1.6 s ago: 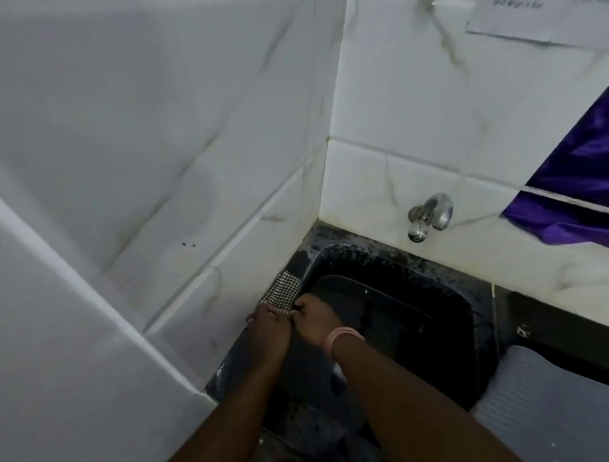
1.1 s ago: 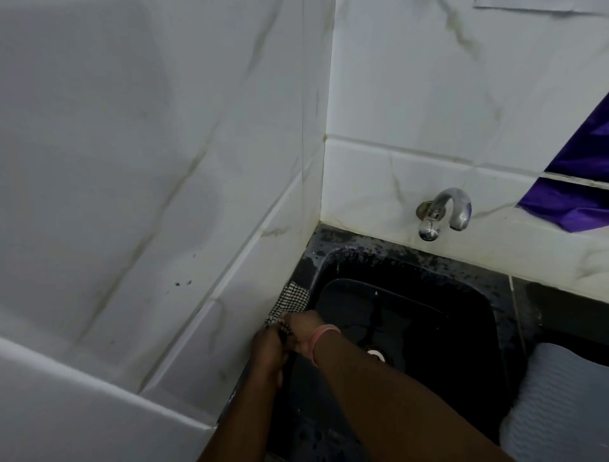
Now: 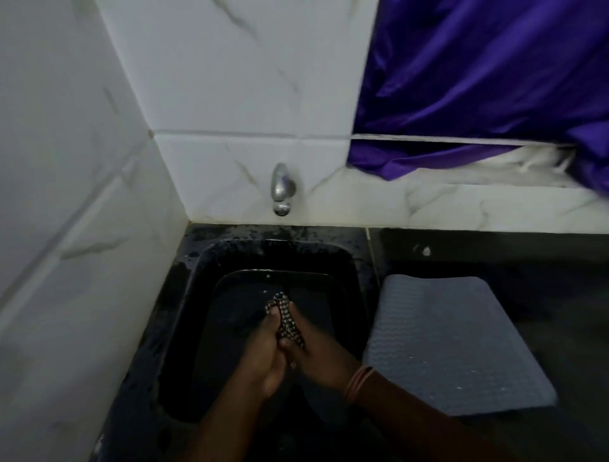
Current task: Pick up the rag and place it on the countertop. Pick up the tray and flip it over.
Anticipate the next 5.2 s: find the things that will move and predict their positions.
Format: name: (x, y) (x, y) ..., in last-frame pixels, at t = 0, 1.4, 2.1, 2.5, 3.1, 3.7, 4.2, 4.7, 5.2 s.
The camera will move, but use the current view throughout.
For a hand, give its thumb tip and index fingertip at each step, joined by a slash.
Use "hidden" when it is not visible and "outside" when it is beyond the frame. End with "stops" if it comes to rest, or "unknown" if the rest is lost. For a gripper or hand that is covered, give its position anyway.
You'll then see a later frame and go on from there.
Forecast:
black-and-white checkered rag: (285, 319) (594, 332) (604, 326) (593, 328) (595, 339) stops
gray ribbed silicone tray: (452, 341) (452, 341) (452, 341) (452, 341) (443, 347) (440, 347) (446, 337) (451, 335) (459, 326)
left hand: (277, 311)/(295, 310) (550, 324)/(547, 325) (603, 319)/(587, 319) (571, 316)/(559, 319) (391, 314)/(383, 323) (377, 327)/(372, 319) (366, 340)/(361, 333) (361, 338)/(360, 332) (365, 349)/(376, 341)
right hand: (278, 340)/(285, 300) (578, 358)/(571, 325) (562, 356)/(565, 332) (563, 358)/(572, 325) (516, 337)/(525, 336) (526, 332)/(521, 331) (534, 305)/(524, 303) (533, 286)/(519, 281) (538, 270)/(524, 262)

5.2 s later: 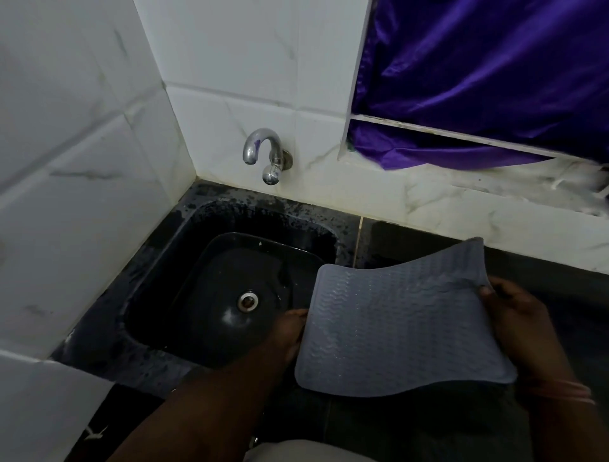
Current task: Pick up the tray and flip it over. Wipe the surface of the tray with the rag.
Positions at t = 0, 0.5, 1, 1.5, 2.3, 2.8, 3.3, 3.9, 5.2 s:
black-and-white checkered rag: (556, 382) (556, 382) (556, 382) (556, 382) (556, 382) (561, 381) (556, 346) (389, 302) (391, 276)
gray ribbed silicone tray: (400, 326) (403, 317) (400, 314) (401, 334) (401, 348) (402, 350) (408, 352) (409, 353) (399, 355)
left hand: (308, 325)/(321, 321) (308, 327)/(318, 327) (311, 333)/(319, 331) (313, 323)/(317, 322) (324, 324)/(324, 322) (319, 320)/(315, 307) (342, 301)/(340, 287) (331, 309)/(337, 274) (330, 314)/(336, 272)
right hand: (483, 283)/(473, 273) (482, 276)/(470, 263) (470, 269)/(459, 256) (474, 298)/(463, 294) (502, 363)/(497, 363) (520, 365)/(531, 367) (548, 353)/(550, 355) (401, 286)/(379, 284) (382, 288)/(387, 283)

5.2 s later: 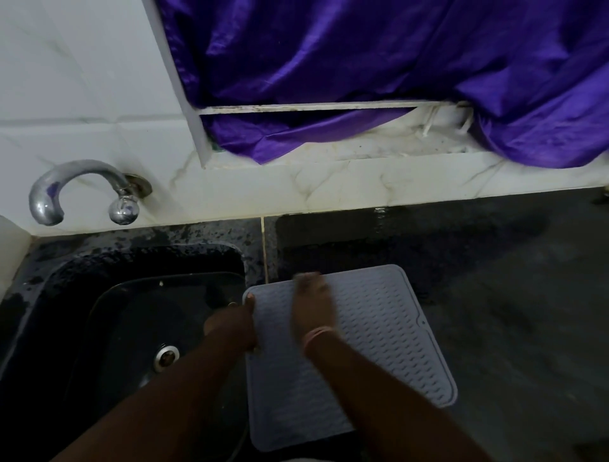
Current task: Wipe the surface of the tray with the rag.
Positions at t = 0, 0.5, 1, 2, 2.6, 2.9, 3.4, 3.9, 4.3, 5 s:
black-and-white checkered rag: (304, 280) (387, 275) (308, 280) (370, 267) (403, 272) (259, 314) (416, 298) (342, 299) (318, 303) (402, 306)
right hand: (301, 294)/(306, 284) (391, 285)/(391, 269) (308, 298)/(304, 281) (361, 278)/(364, 274) (404, 283)/(399, 275) (265, 324)/(262, 310) (421, 301)/(420, 302) (336, 309)/(336, 292) (311, 319)/(318, 297) (391, 316)/(400, 303)

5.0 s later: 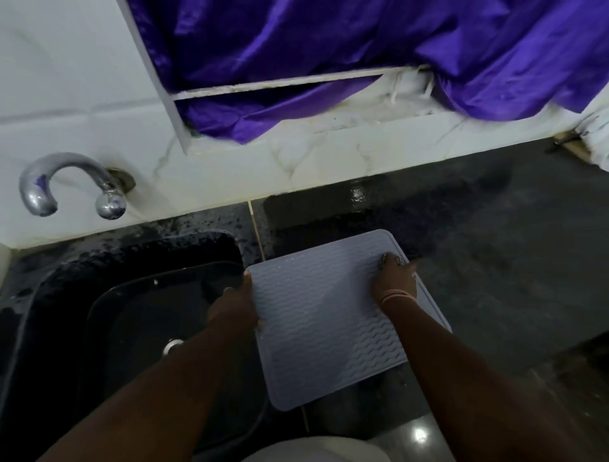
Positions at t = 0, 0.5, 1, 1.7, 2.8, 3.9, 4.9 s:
black-and-white checkered rag: (391, 260) (269, 307) (372, 276) (408, 278) (276, 325) (441, 299) (405, 322)
left hand: (258, 316)/(246, 268) (258, 306)/(261, 284) (261, 337)/(259, 286) (260, 333)/(258, 283) (264, 314)/(262, 281) (273, 354)/(260, 285) (300, 325)/(282, 282)
right hand: (383, 270)/(389, 258) (267, 317)/(266, 307) (373, 277)/(374, 275) (413, 280)/(413, 277) (284, 333)/(282, 322) (442, 296)/(445, 298) (403, 313)/(391, 304)

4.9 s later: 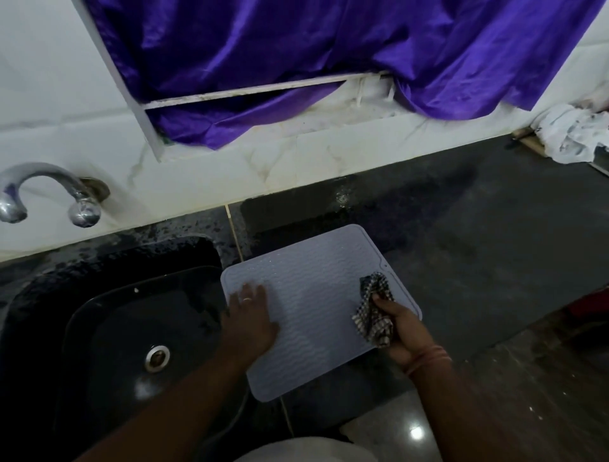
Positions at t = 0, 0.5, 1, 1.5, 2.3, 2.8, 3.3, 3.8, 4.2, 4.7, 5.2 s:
black-and-white checkered rag: (374, 311) (322, 322) (349, 337) (289, 335) (349, 314) (295, 323) (342, 313) (386, 307) (329, 328) (355, 299) (276, 319)
left hand: (277, 321)/(258, 282) (325, 286)/(340, 303) (328, 290)/(332, 303) (262, 362)/(274, 307) (253, 371)/(270, 308) (252, 368)/(269, 309) (255, 367)/(273, 308) (255, 374)/(270, 309) (257, 366)/(269, 305) (256, 374)/(260, 305) (245, 332)/(243, 292)
right hand: (372, 302)/(361, 294) (331, 314)/(340, 284) (366, 317)/(357, 314) (275, 355)/(275, 335) (344, 311)/(348, 301) (286, 337)/(287, 321) (320, 312)/(324, 299) (384, 299)/(384, 294) (298, 330)/(299, 323) (355, 293)/(356, 288) (245, 340)/(245, 328)

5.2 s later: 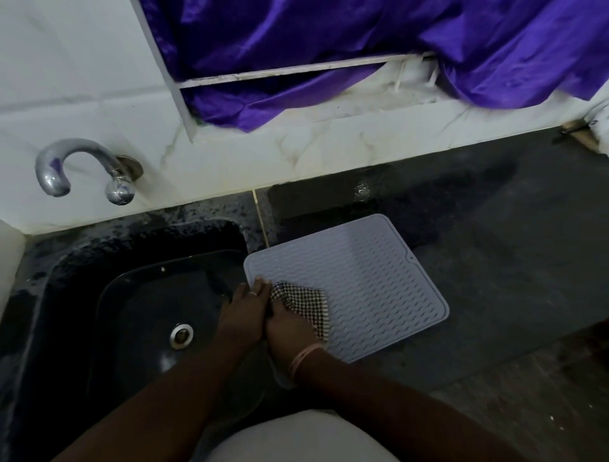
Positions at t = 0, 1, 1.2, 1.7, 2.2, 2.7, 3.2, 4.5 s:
black-and-white checkered rag: (302, 307) (293, 286) (293, 288) (318, 313) (294, 288) (283, 282) (343, 225) (351, 269)
left hand: (271, 317)/(270, 277) (265, 335)/(260, 274) (264, 343)/(263, 278) (267, 339)/(265, 279) (266, 310)/(256, 272) (267, 326)/(254, 268) (264, 318)/(254, 268) (280, 272)/(255, 263)
right hand: (271, 326)/(270, 314) (270, 313)/(266, 293) (278, 328)/(273, 304) (317, 327)/(322, 322) (281, 320)/(272, 297) (284, 305)/(271, 286) (337, 236)/(342, 232) (340, 249)/(337, 246)

